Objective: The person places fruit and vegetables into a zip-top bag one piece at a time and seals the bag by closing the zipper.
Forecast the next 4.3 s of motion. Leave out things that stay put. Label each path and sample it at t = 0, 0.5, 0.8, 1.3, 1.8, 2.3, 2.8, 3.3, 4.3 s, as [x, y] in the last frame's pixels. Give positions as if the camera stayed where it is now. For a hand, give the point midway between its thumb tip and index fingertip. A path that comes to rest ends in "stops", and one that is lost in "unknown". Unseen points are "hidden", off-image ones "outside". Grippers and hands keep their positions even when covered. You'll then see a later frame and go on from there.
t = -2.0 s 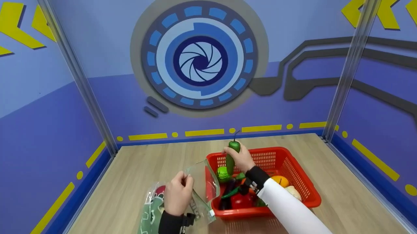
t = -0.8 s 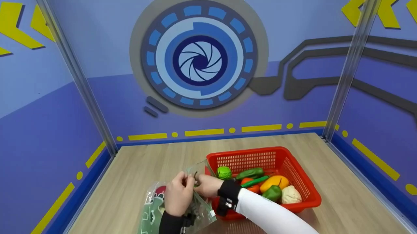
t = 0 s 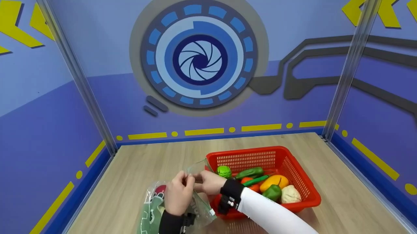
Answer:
bumpy light green gourd: [224, 172] [224, 172] [224, 172] [224, 172] [224, 172] [222, 172] [224, 170] [227, 163] [216, 162]
right hand: [190, 186] [196, 180] [209, 165] [226, 158] [224, 170] [223, 176] [228, 173] [228, 166] [213, 163]

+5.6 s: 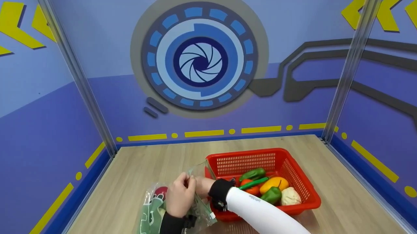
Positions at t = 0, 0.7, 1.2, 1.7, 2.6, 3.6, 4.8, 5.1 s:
tapered green pepper: [253, 175] [253, 175] [253, 175] [253, 175] [253, 175] [253, 175] [243, 177] [242, 173]

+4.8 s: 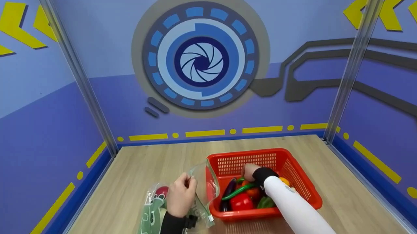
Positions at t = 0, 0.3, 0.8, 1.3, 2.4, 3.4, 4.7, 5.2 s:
tapered green pepper: [244, 178] [243, 174] [245, 163] [247, 160] [210, 168] [197, 184] hidden hidden
right hand: [247, 180] [249, 179] [245, 167] [244, 156] [211, 156] [194, 184] [201, 175] [219, 164]

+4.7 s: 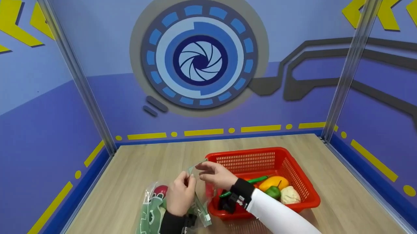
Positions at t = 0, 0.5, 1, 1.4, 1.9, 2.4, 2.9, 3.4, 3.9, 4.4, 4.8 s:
long thin green chili: [253, 181] [253, 181] [253, 181] [253, 181] [234, 188] [232, 169] [241, 148] [234, 157] [206, 173] [201, 174] [199, 179]
right hand: [200, 173] [217, 162] [232, 170] [232, 183] [235, 191] [229, 174] [238, 152] [237, 143] [205, 171] [197, 176] [197, 186]

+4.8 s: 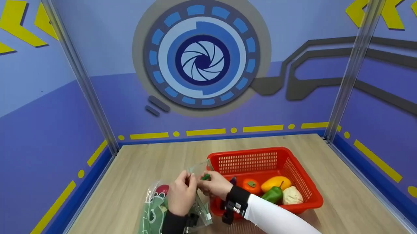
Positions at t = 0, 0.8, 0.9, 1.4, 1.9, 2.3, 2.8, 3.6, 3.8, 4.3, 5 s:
clear zip-top bag with green cartoon print: [196, 201] [193, 201] [192, 201] [176, 189] [157, 178] [164, 186] [160, 200] [174, 200] stops
bumpy light green gourd: hidden hidden hidden [173, 215] [159, 202] [157, 209] hidden hidden hidden hidden hidden
long thin green chili: [203, 178] [199, 198] [199, 197] [179, 182] [153, 178] [159, 175] hidden hidden hidden hidden hidden
left hand: [193, 181] [190, 181] [189, 181] [162, 161] [130, 138] [150, 147] [193, 166] [206, 178] stops
right hand: [199, 185] [217, 178] [219, 187] [202, 165] [186, 144] [195, 165] [220, 180] [235, 185] [237, 185] [234, 205] [234, 191]

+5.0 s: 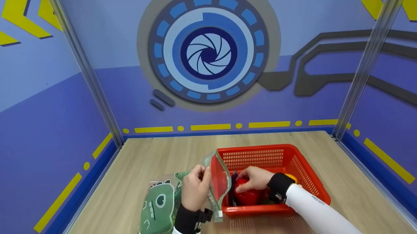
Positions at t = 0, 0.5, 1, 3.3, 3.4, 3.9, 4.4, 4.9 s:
red bell pepper: [246, 192] [243, 171] [242, 161] hidden hidden hidden hidden hidden
right hand: [238, 188] [240, 163] [244, 149] [205, 183] [208, 176] [239, 156] [241, 167] [245, 183]

